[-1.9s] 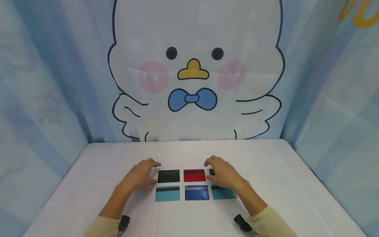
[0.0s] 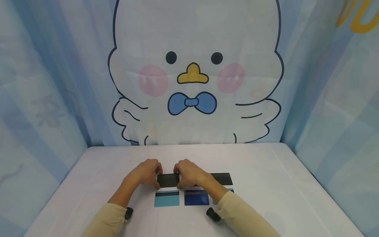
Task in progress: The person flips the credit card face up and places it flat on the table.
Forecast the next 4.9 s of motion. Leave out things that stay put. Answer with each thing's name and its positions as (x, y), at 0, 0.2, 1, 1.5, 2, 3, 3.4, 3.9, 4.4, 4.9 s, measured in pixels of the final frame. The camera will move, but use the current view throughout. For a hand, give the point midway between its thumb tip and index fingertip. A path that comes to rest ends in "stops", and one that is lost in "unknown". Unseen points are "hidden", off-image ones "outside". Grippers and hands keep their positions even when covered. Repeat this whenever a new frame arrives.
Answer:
black VIP card: (168, 180) (168, 180) (168, 175) (169, 174) (168, 172) stops
left hand: (162, 180) (162, 180) (164, 176) (163, 174) (162, 173) (165, 173) (166, 173) (166, 172) (164, 170) (161, 169)
right hand: (177, 179) (177, 179) (178, 174) (178, 174) (175, 172) (169, 173) (169, 173) (170, 173) (169, 172) (166, 167)

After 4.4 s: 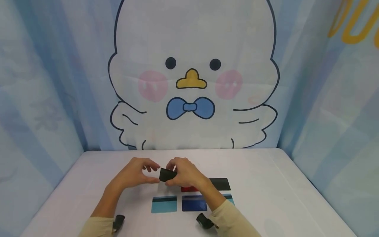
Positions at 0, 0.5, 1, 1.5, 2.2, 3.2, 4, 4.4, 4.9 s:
black VIP card: (168, 175) (168, 175) (166, 174) (164, 173) (161, 172) (162, 173) (163, 174) (164, 175) (164, 177)
right hand: (167, 176) (164, 171) (164, 169) (165, 168) (166, 167) (168, 169) (169, 171) (170, 174) (172, 177)

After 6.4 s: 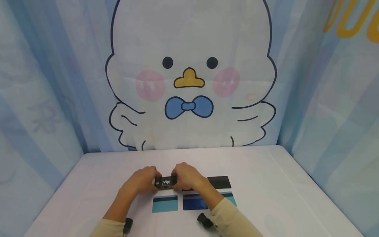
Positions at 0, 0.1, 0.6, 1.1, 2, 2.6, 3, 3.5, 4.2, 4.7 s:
left hand: (160, 184) (160, 184) (160, 185) (160, 186) (160, 186) (160, 199) (158, 202) (158, 204) stops
right hand: (174, 182) (174, 182) (174, 182) (174, 183) (174, 186) (174, 199) (175, 201) stops

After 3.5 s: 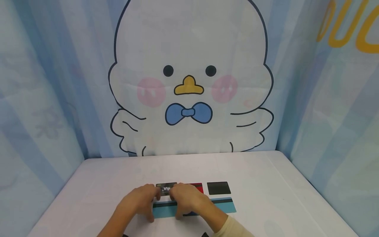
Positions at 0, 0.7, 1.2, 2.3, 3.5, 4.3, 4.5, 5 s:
teal VIP card: (165, 209) (165, 210) (165, 210) (165, 205) (166, 200) (168, 197) stops
left hand: (158, 209) (158, 210) (158, 210) (157, 204) (160, 201) (165, 198) stops
right hand: (175, 208) (177, 208) (175, 208) (175, 204) (173, 200) (171, 197) stops

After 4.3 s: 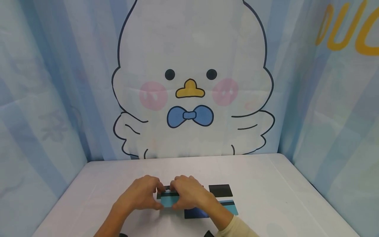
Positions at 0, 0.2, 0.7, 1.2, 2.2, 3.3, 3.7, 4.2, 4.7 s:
teal VIP card: (170, 199) (170, 199) (170, 200) (170, 199) (173, 195) (167, 195) stops
right hand: (173, 199) (172, 198) (171, 199) (171, 198) (169, 192) (172, 190) (171, 190) (170, 190) (172, 193)

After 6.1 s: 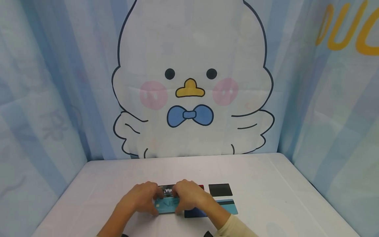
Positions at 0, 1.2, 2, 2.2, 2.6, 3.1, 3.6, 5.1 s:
red card: (201, 187) (201, 187) (201, 187) (201, 187) (201, 187) (201, 187) (193, 188) (195, 185)
left hand: (162, 206) (161, 206) (163, 198) (166, 194) (183, 188) (191, 189) (190, 190) (189, 187)
right hand: (176, 205) (175, 206) (180, 199) (183, 194) (198, 187) (200, 190) stops

